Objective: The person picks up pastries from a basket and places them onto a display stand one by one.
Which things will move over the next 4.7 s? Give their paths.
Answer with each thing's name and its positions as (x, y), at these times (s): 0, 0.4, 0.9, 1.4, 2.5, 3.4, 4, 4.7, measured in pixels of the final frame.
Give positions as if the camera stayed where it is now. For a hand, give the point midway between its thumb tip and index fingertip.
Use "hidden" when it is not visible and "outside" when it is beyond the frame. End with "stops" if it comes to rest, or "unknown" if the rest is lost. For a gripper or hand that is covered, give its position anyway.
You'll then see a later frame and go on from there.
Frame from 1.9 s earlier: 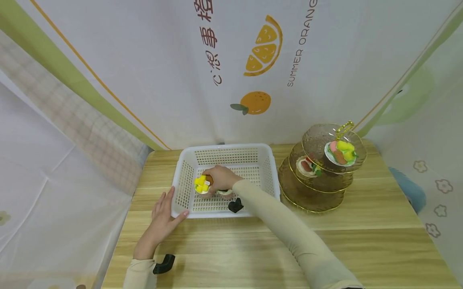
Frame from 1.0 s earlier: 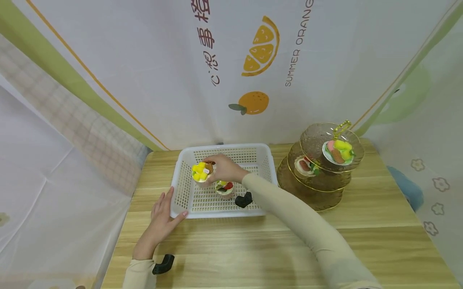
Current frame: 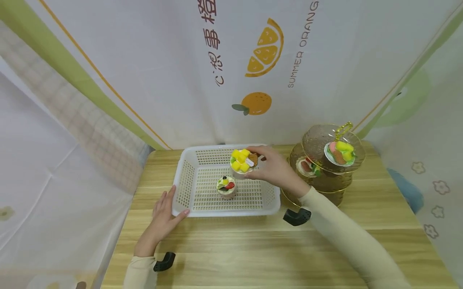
cupcake with yellow mango cubes: (244, 161) (275, 170) (295, 195) (302, 207) (301, 194) (300, 189) (302, 186) (300, 184)
right hand: (240, 164) (273, 171) (293, 199) (300, 210) (301, 198) (300, 192) stops

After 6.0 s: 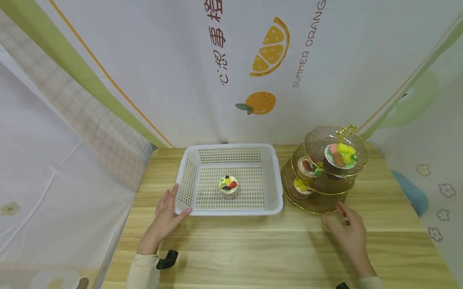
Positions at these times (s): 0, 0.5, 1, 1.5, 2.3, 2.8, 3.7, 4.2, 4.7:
cupcake with strawberry and mixed fruit: (229, 186) (229, 186) (229, 186) (229, 186) (228, 185) (229, 185) (223, 175) (246, 181) (282, 195)
right hand: (327, 212) (303, 213) (265, 189) (230, 175) (224, 184) (225, 186) (222, 175) (244, 181) (279, 197)

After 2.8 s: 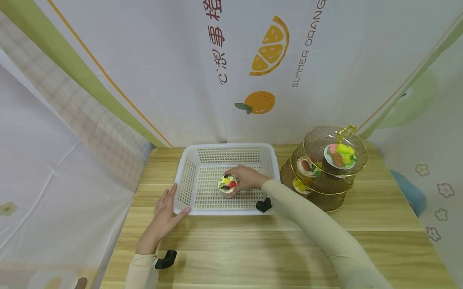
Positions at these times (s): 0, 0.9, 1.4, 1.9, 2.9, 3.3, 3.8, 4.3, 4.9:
cupcake with strawberry and mixed fruit: (228, 185) (223, 174) (245, 181) (281, 194) (339, 209) (339, 203) (334, 199) (332, 198) (327, 195)
right hand: (224, 185) (221, 175) (243, 180) (278, 196) (339, 210) (340, 203) (336, 198) (332, 199) (326, 197)

